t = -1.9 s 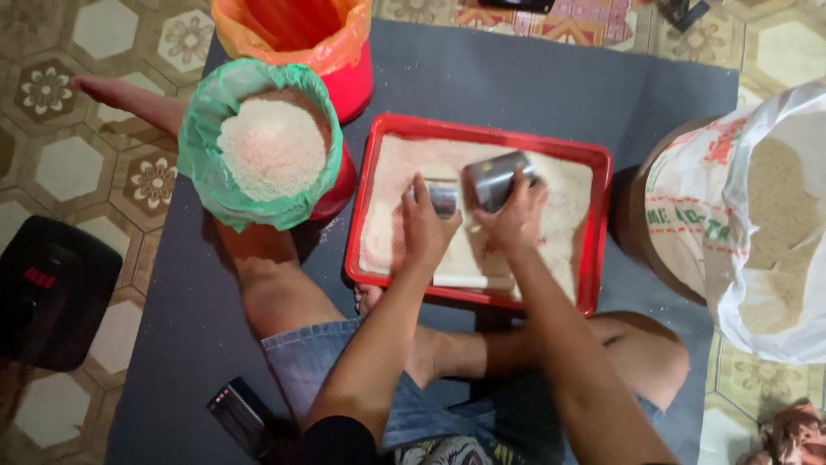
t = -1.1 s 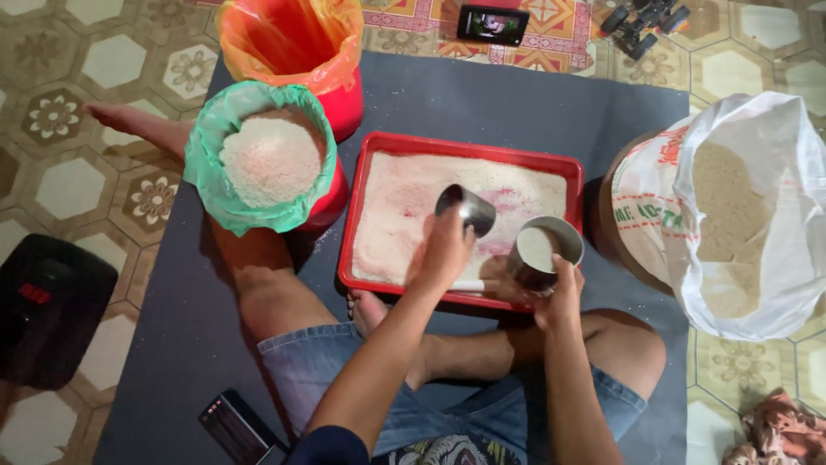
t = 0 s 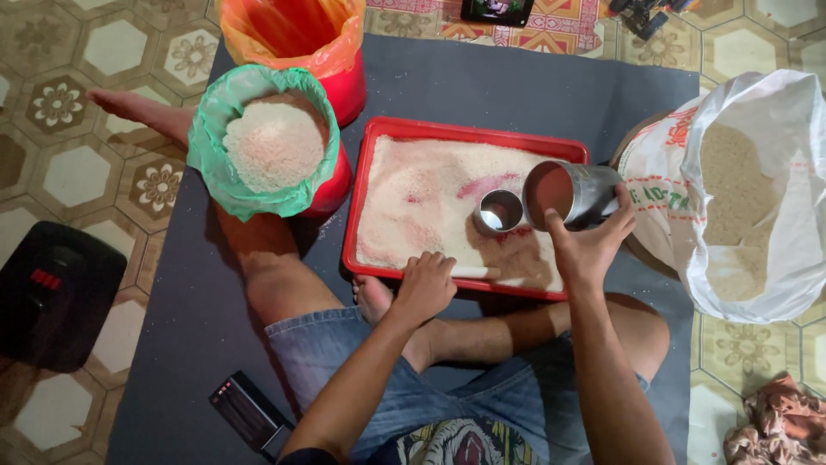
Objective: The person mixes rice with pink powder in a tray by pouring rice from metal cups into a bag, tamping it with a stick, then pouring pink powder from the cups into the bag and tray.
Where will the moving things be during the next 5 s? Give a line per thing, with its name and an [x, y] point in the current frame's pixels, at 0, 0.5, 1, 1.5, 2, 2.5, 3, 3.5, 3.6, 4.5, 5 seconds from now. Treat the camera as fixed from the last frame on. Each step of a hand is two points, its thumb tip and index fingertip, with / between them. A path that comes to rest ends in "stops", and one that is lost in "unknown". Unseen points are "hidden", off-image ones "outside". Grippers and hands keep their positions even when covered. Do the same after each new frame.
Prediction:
large dark metal cup: [572, 196] [573, 196] [570, 190] [561, 189] [553, 189] [541, 258] [518, 224] [483, 247] [480, 244] [553, 204] [548, 166]
short white tube: [465, 271] [433, 247] [428, 248] [420, 250] [403, 226] [405, 218] [449, 228] [431, 215] [431, 214] [427, 243] [433, 243]
left hand: [450, 278]/[453, 263] [416, 261]/[418, 236] [413, 258]/[418, 237] [414, 255]/[410, 240] [403, 238]/[393, 228] [410, 233]/[400, 223] [446, 247]/[443, 236] [446, 235]/[435, 233] [451, 233]/[442, 234] [429, 254]/[424, 232] [432, 256]/[424, 235]
right hand: [548, 216]/[615, 185] [549, 219]/[616, 178] [542, 224]/[602, 175] [533, 226]/[584, 173] [526, 220]/[569, 182] [516, 291]/[557, 239] [497, 258]/[530, 205] [452, 273]/[497, 235] [448, 264]/[492, 231] [532, 218]/[596, 190] [516, 197]/[570, 148]

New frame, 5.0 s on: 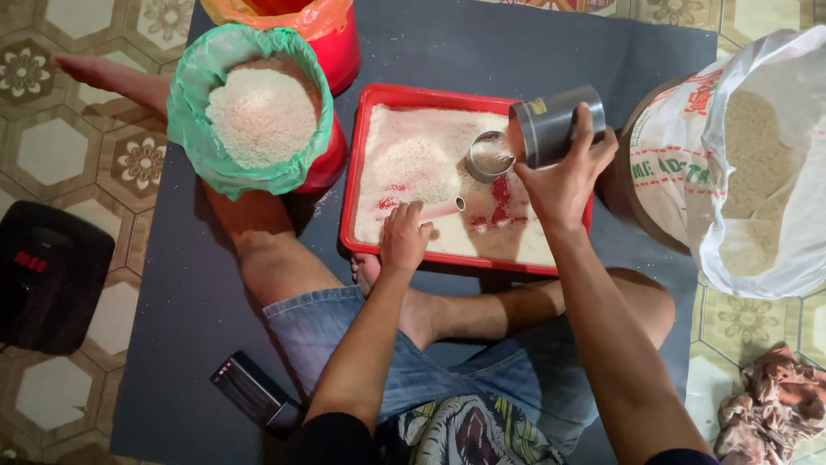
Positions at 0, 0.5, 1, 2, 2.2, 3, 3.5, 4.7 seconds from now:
large dark metal cup: [558, 127] [542, 124] [513, 104] [575, 188] [577, 195] [565, 192] stops
short white tube: [434, 212] [435, 210] [435, 213] [428, 207] [419, 182] [492, 151] [485, 179] [481, 216]
left hand: [430, 226]/[422, 204] [431, 225]/[422, 204] [427, 226]/[420, 204] [422, 223]/[414, 200] [416, 211]/[413, 183] [461, 176]/[484, 145] [456, 193]/[481, 171] [458, 228]/[476, 209]
right hand: [521, 161]/[582, 105] [517, 164]/[560, 104] [507, 142]/[507, 82] [543, 214]/[598, 185] [547, 215]/[613, 187] [558, 203]/[608, 184] [562, 199]/[610, 182] [567, 196]/[614, 181]

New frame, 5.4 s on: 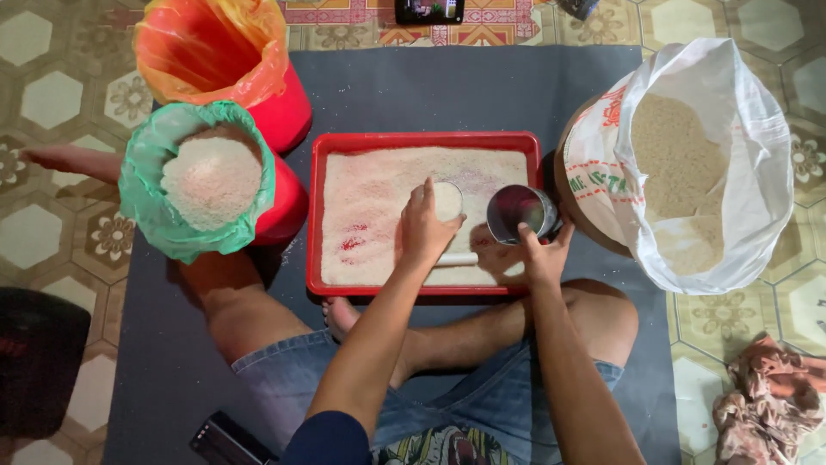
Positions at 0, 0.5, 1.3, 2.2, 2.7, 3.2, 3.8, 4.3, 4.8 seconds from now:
small silver metal cup: [444, 204] [309, 174] [205, 184] [204, 183] [204, 187] [211, 185] [353, 235] [372, 246] [417, 236]
large dark metal cup: [521, 214] [519, 215] [514, 216] [513, 213] [512, 215] [516, 216] [513, 217] [489, 224] [458, 223]
left hand: [464, 219]/[430, 178] [329, 179]/[261, 141] [152, 168]/[162, 164] [138, 168]/[168, 168] [144, 172]/[166, 170] [153, 174]/[176, 172] [330, 216]/[331, 214] [395, 261]/[342, 231] [420, 247]/[398, 226]
right hand: [520, 224]/[563, 205] [518, 223]/[556, 205] [513, 222]/[555, 204] [512, 223]/[553, 203] [513, 223]/[553, 205] [513, 225]/[555, 206] [498, 231]/[550, 206] [456, 248]/[501, 207] [438, 247]/[475, 200]

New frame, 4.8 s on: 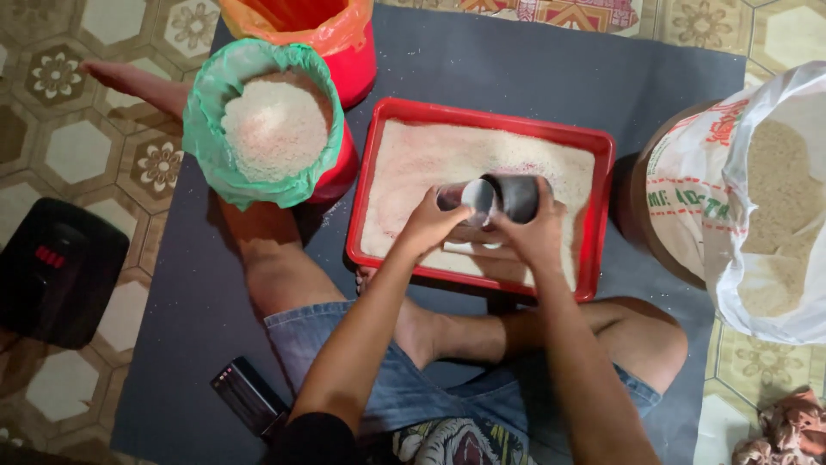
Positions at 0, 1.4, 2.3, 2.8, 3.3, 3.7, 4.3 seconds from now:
small silver metal cup: [465, 203] [496, 177] [507, 184] stops
large dark metal cup: [515, 198] [570, 217] [565, 174] [562, 169] [584, 208] [583, 217] [553, 231]
short white tube: [478, 249] [478, 249] [497, 254] [448, 189] [449, 108] [466, 132] [434, 193]
left hand: [473, 216]/[449, 190] [505, 194]/[511, 169] [471, 250]/[476, 243] [420, 213]/[423, 191] [423, 127]/[429, 118] [434, 151]/[452, 138] [438, 204]/[448, 193]
right hand: [488, 219]/[537, 175] [570, 229]/[616, 219] [530, 213]/[586, 155] [526, 215]/[575, 168] [539, 239]/[609, 212] [541, 249]/[610, 217] [527, 269]/[573, 220]

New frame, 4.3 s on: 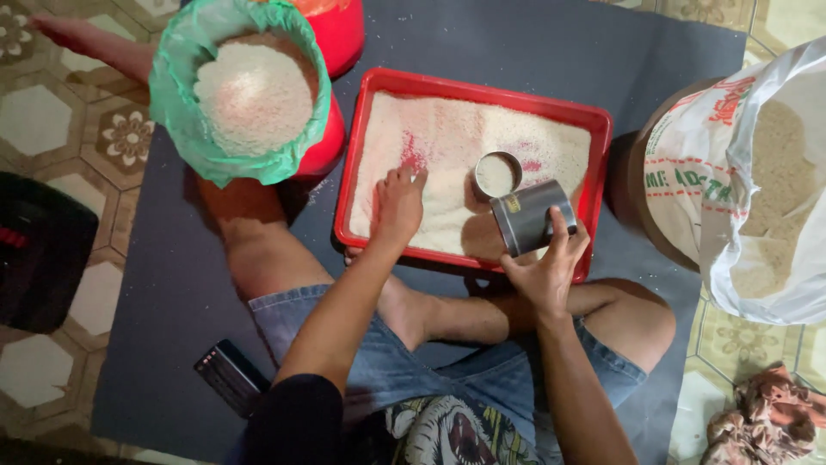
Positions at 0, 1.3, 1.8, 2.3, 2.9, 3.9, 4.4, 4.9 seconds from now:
large dark metal cup: [533, 217] [495, 224] [531, 209] [556, 150] [526, 111] [566, 195] [575, 195] [580, 197]
short white tube: [412, 178] [415, 177] [415, 177] [424, 171] [422, 148] [488, 160] [489, 177] [496, 167]
left hand: [418, 186]/[428, 174] [447, 218]/[430, 204] [440, 180]/[447, 162] [402, 196]/[402, 179] [414, 182]/[408, 164] [455, 177]/[466, 156] [450, 194]/[462, 173] [456, 177]/[474, 160]
right hand: [507, 254]/[554, 206] [453, 241]/[512, 211] [508, 219]/[568, 201] [518, 187]/[584, 132] [518, 157]/[525, 96] [546, 209]/[609, 188] [583, 204]/[613, 198] [594, 207]/[615, 200]

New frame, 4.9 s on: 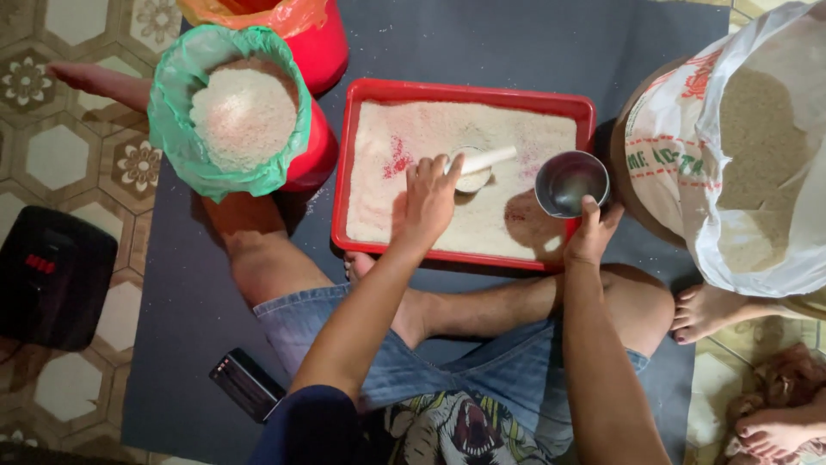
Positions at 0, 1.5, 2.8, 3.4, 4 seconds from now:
small silver metal cup: [470, 171] [326, 95] [214, 93] [364, 163] [401, 200]
large dark metal cup: [572, 185] [564, 179] [563, 179] [554, 176] [467, 178]
short white tube: [480, 161] [448, 231] stops
left hand: [446, 176]/[462, 158] [340, 93]/[270, 59] [159, 80]/[189, 65] [344, 146]/[334, 134] [429, 215]/[376, 186]
right hand: [585, 194]/[608, 186] [584, 196]/[596, 183] [582, 194]/[598, 179] [543, 187]/[602, 172] [442, 214]/[489, 158]

